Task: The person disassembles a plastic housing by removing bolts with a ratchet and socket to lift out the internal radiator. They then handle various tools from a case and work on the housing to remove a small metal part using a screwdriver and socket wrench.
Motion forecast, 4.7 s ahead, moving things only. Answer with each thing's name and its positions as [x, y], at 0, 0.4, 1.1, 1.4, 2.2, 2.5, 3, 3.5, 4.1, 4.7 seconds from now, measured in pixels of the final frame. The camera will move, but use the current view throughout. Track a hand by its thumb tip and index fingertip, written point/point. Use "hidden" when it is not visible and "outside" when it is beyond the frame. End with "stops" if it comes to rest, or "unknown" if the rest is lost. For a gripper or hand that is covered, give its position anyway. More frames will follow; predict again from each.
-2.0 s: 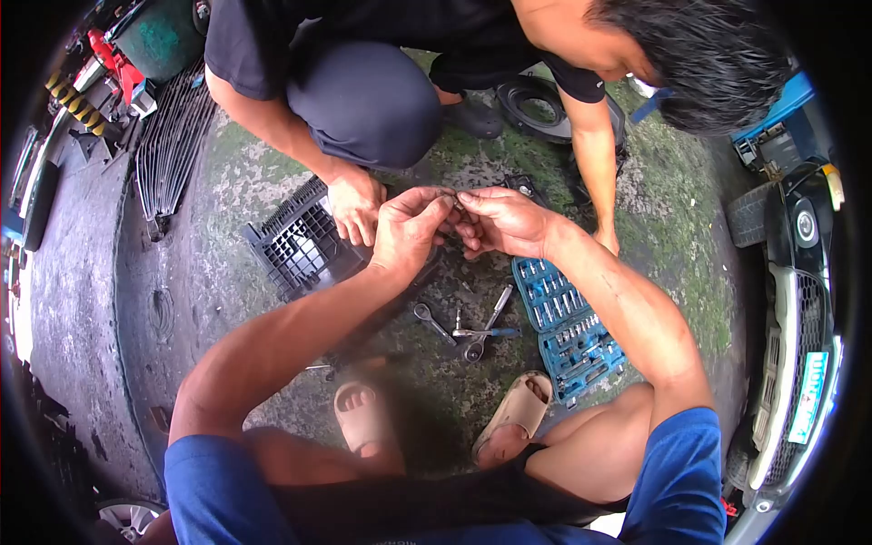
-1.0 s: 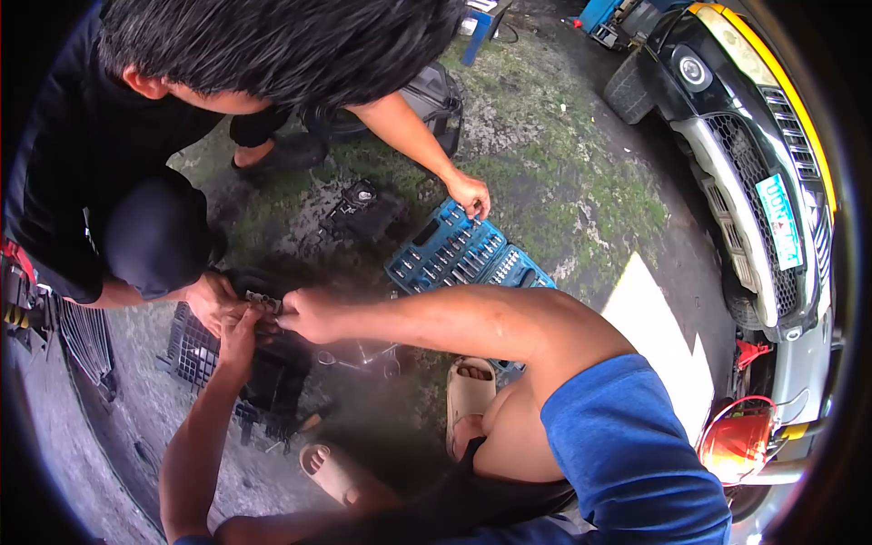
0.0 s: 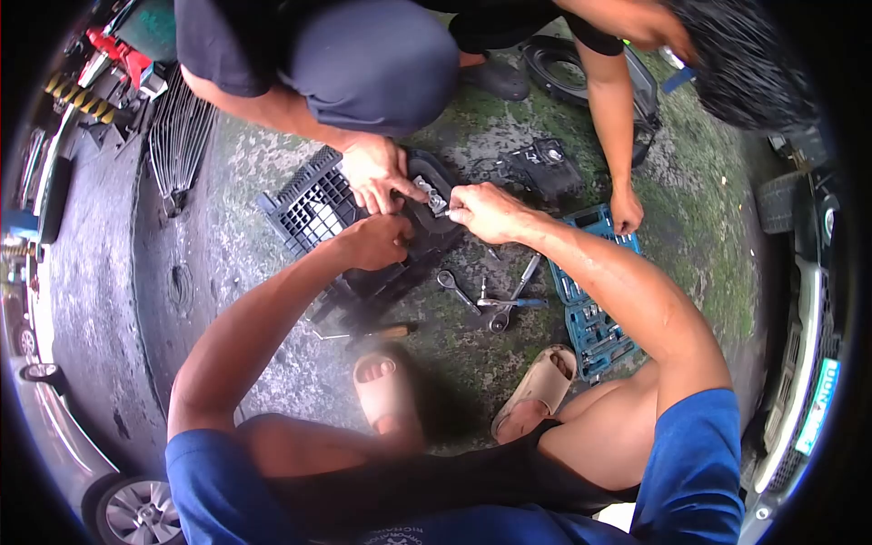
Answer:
small metal bit: [448, 214] [442, 199] [441, 193] [441, 194] hidden hidden hidden hidden hidden hidden
left hand: [398, 249]/[410, 233] [418, 240]/[411, 199] [418, 239]/[414, 200] [417, 248]/[418, 227] [413, 247]/[414, 225] [406, 245]/[413, 224] stops
right hand: [450, 213]/[457, 210] [441, 195]/[457, 195] [435, 196]/[451, 195] [434, 194]/[451, 192] [426, 204]/[433, 191] [425, 205]/[432, 194] [426, 205]/[441, 196] [422, 205]/[438, 195] [422, 203]/[440, 197] [430, 206]/[452, 200]

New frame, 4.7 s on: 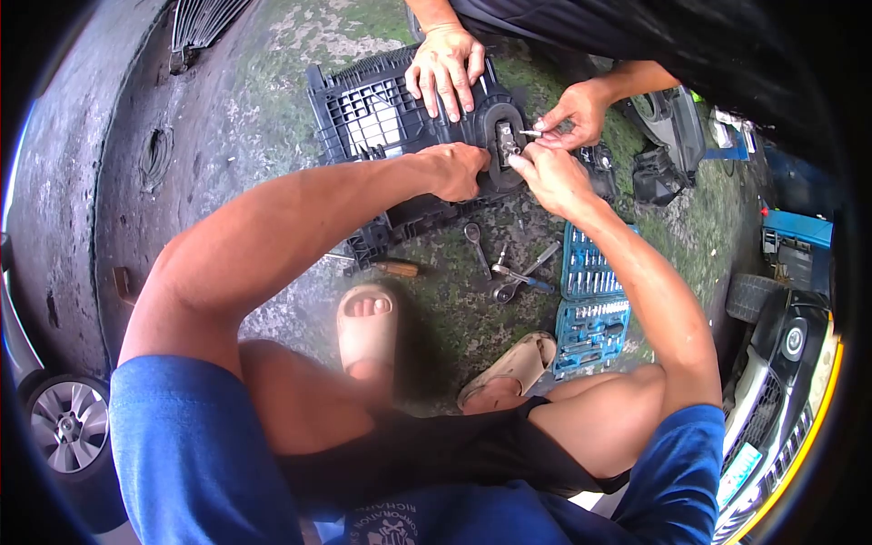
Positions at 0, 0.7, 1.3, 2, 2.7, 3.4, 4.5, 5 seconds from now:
long silver ratchet wrench: [527, 271] [527, 271] [527, 271] [527, 271] [527, 271] [534, 266] [535, 288] [528, 190]
left hand: [468, 186]/[478, 168] [470, 187]/[478, 170] [472, 181]/[478, 168] [512, 168]/[524, 134] [514, 157]/[524, 149] [513, 155]/[527, 151] [509, 159]/[521, 147] [511, 161]/[519, 144]
right hand: [514, 159]/[530, 162] [511, 179]/[530, 186] [547, 224]/[551, 213] [557, 232]/[560, 223] [577, 238]/[580, 231] [533, 263]/[535, 272] [546, 328]/[539, 325] [519, 211]/[504, 223]

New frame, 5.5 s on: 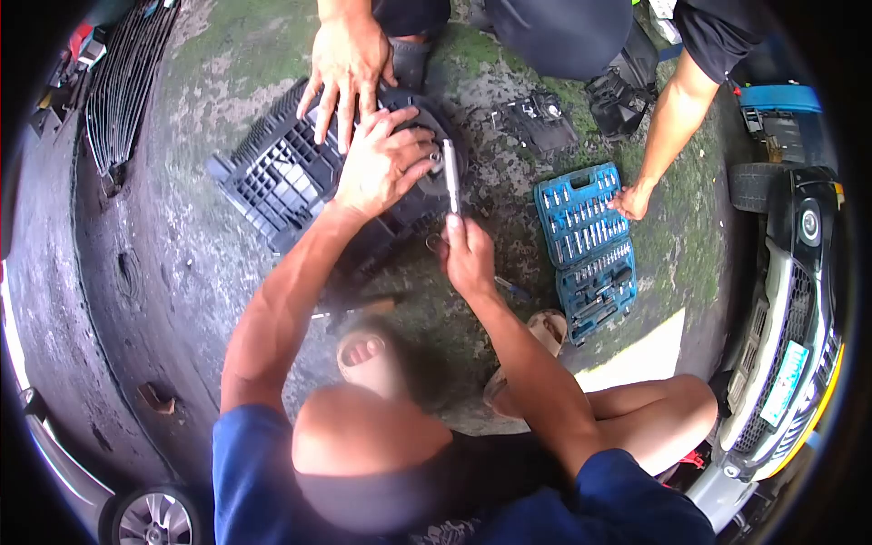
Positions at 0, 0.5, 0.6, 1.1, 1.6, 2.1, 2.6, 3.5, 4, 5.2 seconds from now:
long silver ratchet wrench: [452, 198] [472, 198] [520, 183] [607, 203] [657, 236] [519, 199] [517, 238] [523, 230] stops
blue-handled ratchet wrench: [511, 286] [511, 286] [511, 286] [511, 286] [511, 286] [511, 286] [511, 286] [511, 286] [495, 277] [505, 285]
right hand: [453, 219]/[446, 237] [456, 223]/[449, 240] [501, 223]/[477, 236] [553, 232]/[520, 230] [623, 254]/[564, 239] [505, 214]/[499, 233] [511, 257]/[520, 258] [516, 254]/[530, 243] [487, 279]/[499, 270] [517, 245]/[527, 240]

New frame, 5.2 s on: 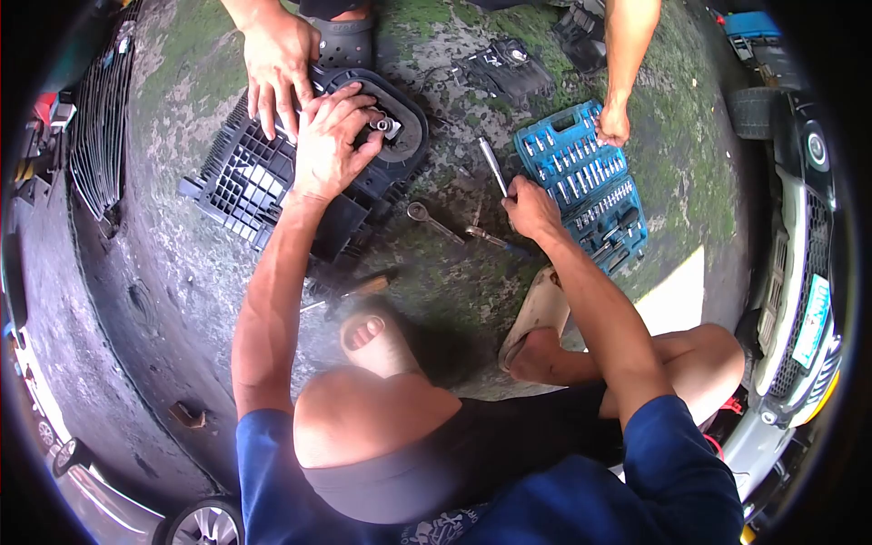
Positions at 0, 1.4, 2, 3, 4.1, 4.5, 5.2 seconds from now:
long silver ratchet wrench: [501, 180] [460, 163] hidden hidden hidden hidden hidden
blue-handled ratchet wrench: [499, 243] [499, 221] [458, 183] [377, 179] [372, 158] [382, 163] [387, 164]
chrome socket with bit: [477, 218] [472, 185] hidden [431, 261] stops
left hand: [375, 133]/[378, 115] [442, 194]/[443, 166] [446, 244]/[444, 223] [366, 140]/[371, 119] [384, 205]/[389, 205] [406, 197]/[413, 196] [422, 181]/[426, 182]
right hand: [504, 199]/[515, 192] [490, 175]/[482, 199] [443, 134]/[435, 156] [386, 114]/[374, 140] [367, 105]/[359, 131] [361, 115]/[369, 133] [361, 116]/[370, 133]

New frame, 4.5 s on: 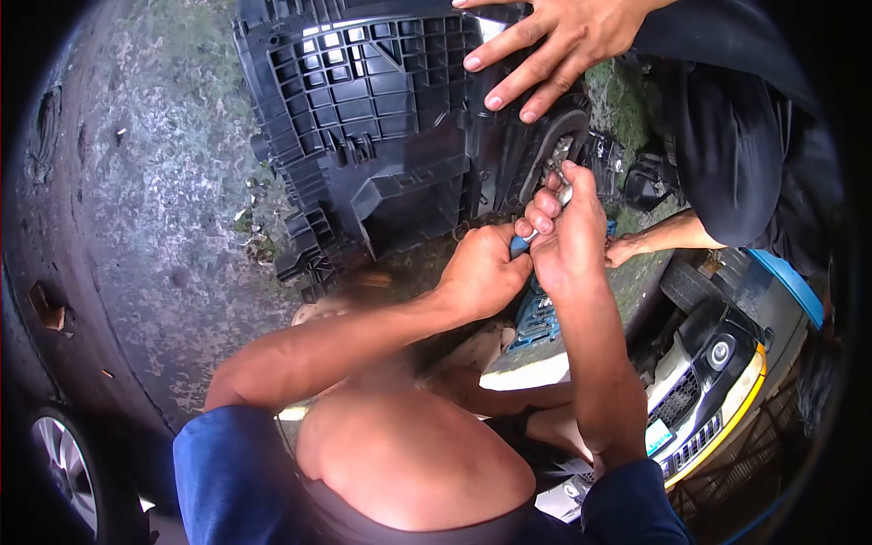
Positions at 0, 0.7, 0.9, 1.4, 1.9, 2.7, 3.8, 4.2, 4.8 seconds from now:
blue-handled ratchet wrench: [541, 222] [545, 226] [545, 226] [545, 220] [543, 212] [545, 211] [525, 235] [468, 308] [468, 308]
left hand: [520, 259]/[518, 255] [539, 253]/[534, 250] [537, 255]/[539, 247] [526, 260]/[523, 256] [506, 253]/[491, 248] [513, 250]/[496, 243] [518, 289]/[492, 250] [475, 218]/[518, 136] [474, 226]/[522, 131]
right hand: [567, 162]/[553, 181] [566, 162]/[553, 181] [565, 163]/[551, 181] [566, 157]/[553, 177] [571, 155]/[558, 173] [571, 153]/[557, 171] [574, 216]/[548, 217] [578, 194]/[558, 208] [571, 157]/[551, 166]

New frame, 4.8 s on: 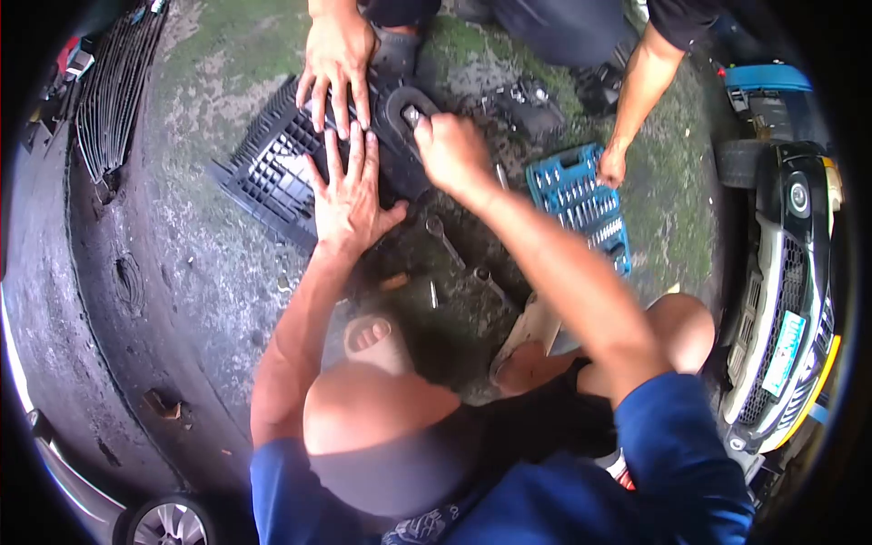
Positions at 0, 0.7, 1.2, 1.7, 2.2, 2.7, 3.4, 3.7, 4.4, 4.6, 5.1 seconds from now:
black plastic housing: [327, 170] [327, 170] [327, 170] [347, 167] [340, 172] [304, 119] [273, 159] [269, 151] [267, 141] [257, 144] [249, 153]
left hand: [400, 207]/[368, 134] [398, 208]/[368, 138] [399, 206]/[369, 135] [312, 225]/[272, 220] [276, 217]/[270, 208] [175, 215]/[208, 148] [151, 160]/[191, 113] [159, 168]/[193, 124] [235, 171]/[207, 142] [231, 164]/[204, 141] [200, 171]/[199, 142]
right hand: [417, 120]/[429, 136] [420, 126]/[434, 141] [465, 112]/[451, 149] [443, 128]/[432, 130] [447, 165]/[462, 131] [341, 264]/[314, 195] [312, 365]/[282, 352] [344, 319]/[339, 307] [371, 279]/[389, 241] [352, 279]/[371, 246] [341, 306]/[350, 273]

